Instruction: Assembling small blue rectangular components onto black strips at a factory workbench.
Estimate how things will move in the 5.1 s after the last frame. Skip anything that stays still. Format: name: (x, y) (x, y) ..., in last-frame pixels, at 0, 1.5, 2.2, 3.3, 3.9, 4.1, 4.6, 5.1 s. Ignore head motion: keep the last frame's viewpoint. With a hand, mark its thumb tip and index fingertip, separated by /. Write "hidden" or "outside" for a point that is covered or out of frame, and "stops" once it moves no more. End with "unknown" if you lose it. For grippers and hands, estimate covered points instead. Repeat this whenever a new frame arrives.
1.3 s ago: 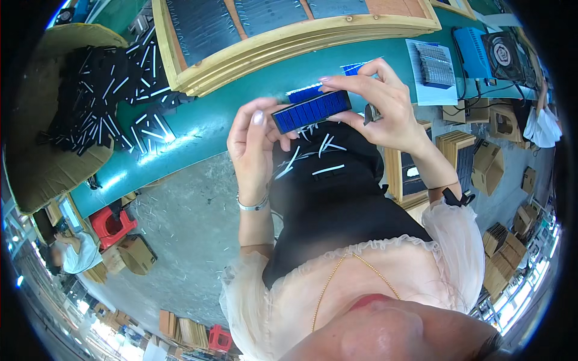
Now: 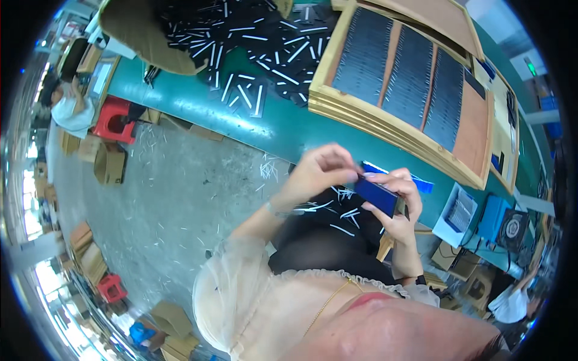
black strip with blue cells attached: (376, 195) (474, 87) hidden hidden hidden hidden hidden hidden
black backing strip: hidden (332, 120) (389, 182) (339, 161) (359, 183) (374, 186) (378, 186) (386, 190)
blue solar cell strip: hidden hidden hidden (382, 179) (386, 187) stops
white adhesive liner: hidden (332, 120) (388, 185) hidden hidden hidden hidden hidden
small metal tool: (403, 208) hidden (420, 177) (396, 195) (419, 209) (416, 217) stops
left hand: (353, 177)/(350, 165) (328, 127)/(309, 86) (382, 195)/(384, 141) (328, 160)/(322, 131) (346, 192)/(351, 164) (360, 198)/(366, 168) (364, 201)/(371, 170) (364, 201)/(367, 168)
right hand: (360, 205)/(383, 189) (474, 92)/(481, 84) (398, 167)/(410, 166) (380, 189)/(394, 166) (389, 199)/(407, 174) (386, 205)/(405, 179) (389, 204)/(407, 180) (387, 204)/(410, 174)

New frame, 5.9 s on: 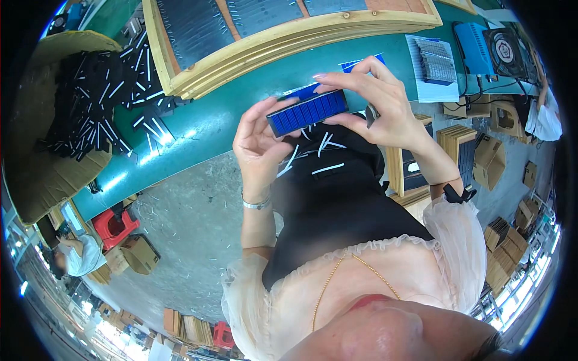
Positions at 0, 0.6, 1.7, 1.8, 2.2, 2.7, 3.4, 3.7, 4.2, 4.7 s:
black backing strip: (308, 113) (309, 115) (302, 112) (297, 111) (287, 145) outside outside hidden hidden hidden
blue solar cell strip: (308, 113) (309, 115) (302, 112) (297, 111) (287, 145) hidden hidden hidden hidden hidden
black backing strip: hidden hidden hidden hidden hidden (159, 133) (149, 137) (194, 121) (269, 98) (287, 123)
white adhesive liner: hidden hidden hidden hidden hidden (161, 129) (151, 134) (196, 122) (267, 98) (283, 127)
small metal tool: (370, 116) (369, 118) (362, 92) (358, 94) (330, 133) hidden hidden hidden hidden hidden
left hand: (285, 132)/(270, 106) (260, 117)/(272, 118) (268, 124)/(271, 111) (263, 122)/(262, 109) (252, 140)/(237, 129) (170, 137)/(157, 138) (150, 146)/(142, 146) (192, 130)/(172, 125) (269, 111)/(242, 76) (280, 135)/(262, 104)
right hand: (332, 124)/(320, 79) (335, 121)/(321, 84) (322, 91)/(328, 78) (318, 96)/(322, 92) (307, 177)/(295, 131) outside outside outside (320, 84)/(307, 73) (309, 141)/(322, 122)

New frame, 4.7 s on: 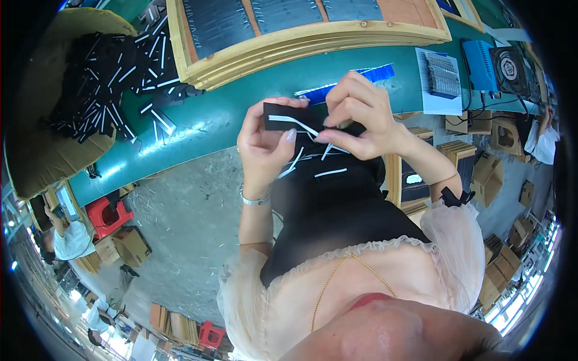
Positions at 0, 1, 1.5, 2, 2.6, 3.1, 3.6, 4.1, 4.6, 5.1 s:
black backing strip: (300, 119) (269, 121) (311, 107) (309, 102) (322, 108) (331, 107) (327, 110) (327, 110) (328, 116) (326, 117)
blue solar cell strip: hidden (323, 94) (318, 117) (324, 111) (319, 113) (323, 111) (322, 112) (325, 111) (326, 117) (325, 118)
small metal tool: hidden (360, 99) (381, 117) (389, 114) (387, 114) (388, 116) (387, 115) (385, 121) (382, 127) (379, 112)
left hand: (292, 130)/(278, 98) (263, 130)/(249, 106) (313, 128)/(296, 98) stops
right hand: (321, 138)/(335, 121) (336, 101)/(329, 79) (338, 131)/(335, 96) (345, 123)/(344, 92) (341, 124)/(336, 89) (342, 123)/(338, 89) (341, 122)/(337, 89) (347, 121)/(338, 91) (349, 122)/(338, 98) unknown

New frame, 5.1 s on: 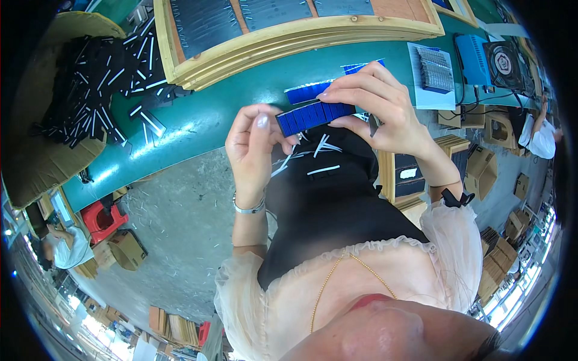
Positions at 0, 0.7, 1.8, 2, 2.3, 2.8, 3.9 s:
black backing strip: (315, 116) (304, 112) outside outside outside outside hidden
blue solar cell strip: (315, 116) (303, 112) hidden hidden hidden hidden hidden
black backing strip: hidden hidden (147, 131) (148, 127) (144, 133) (205, 111) (297, 124)
white adhesive liner: hidden hidden hidden (150, 124) (145, 131) (207, 112) (296, 129)
small metal tool: (370, 109) (366, 88) hidden hidden hidden hidden (344, 130)
left hand: (267, 114)/(275, 108) (270, 121)/(270, 110) (159, 127)/(143, 133) (160, 128)/(148, 134) (146, 141)/(141, 140) (191, 123)/(171, 110) (287, 135)/(270, 99)

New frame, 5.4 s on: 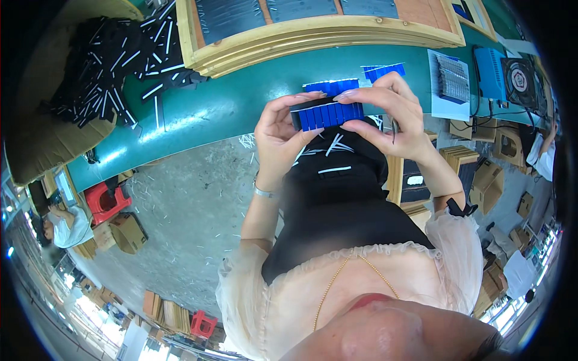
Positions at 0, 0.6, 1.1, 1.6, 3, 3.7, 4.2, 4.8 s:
black backing strip: (322, 108) (328, 111) (330, 111) (329, 112) (324, 113) (303, 101) (288, 106) (283, 110)
blue solar cell strip: (331, 116) (328, 115) (326, 114) (326, 115) (325, 113) (376, 97) (388, 73) (392, 77)
small metal tool: (395, 128) (396, 129) (395, 124) (394, 125) (392, 123) (409, 93) (416, 81) hidden
left hand: (322, 130)/(301, 98) (326, 133)/(305, 98) (323, 133)/(297, 98) (324, 134)/(297, 99) (317, 134)/(301, 96) (299, 115)/(288, 88) (287, 120)/(272, 94) (283, 124)/(266, 99)
right hand: (349, 127)/(350, 96) (350, 126)/(349, 94) (346, 128)/(347, 87) (345, 126)/(347, 89) (349, 129)/(352, 81) (383, 113)/(393, 78) (399, 81)/(397, 58) (389, 85)/(391, 60)

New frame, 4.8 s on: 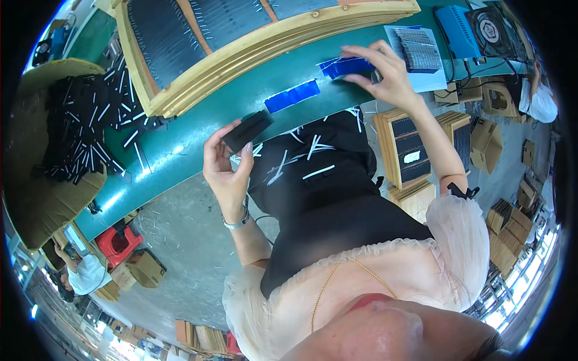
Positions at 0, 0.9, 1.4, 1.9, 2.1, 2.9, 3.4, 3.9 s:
black backing strip: (247, 132) (243, 138) (241, 141) (246, 140) (246, 139) (257, 139) (273, 115) (276, 115)
blue solar cell strip: (293, 96) (293, 96) (288, 99) (332, 74) (351, 61) hidden hidden hidden
blue solar cell strip: hidden hidden hidden (291, 97) (291, 97) (296, 95) (287, 122) (287, 125)
small metal tool: hidden hidden (306, 99) (316, 96) (320, 95) (340, 89) (355, 130) (355, 132)
left hand: (250, 145)/(227, 126) (246, 150)/(224, 132) (245, 153)/(223, 136) (248, 153)/(227, 133) (248, 151)/(227, 132) (258, 151)/(241, 130) (275, 137)/(251, 112) (276, 139)/(254, 112)
right hand: (349, 76)/(343, 50) (351, 78)/(344, 50) (290, 109)/(272, 82) (332, 84)/(323, 54) (347, 81)/(338, 50) (311, 102)/(297, 70) (312, 127)/(292, 95) (313, 129)/(293, 99)

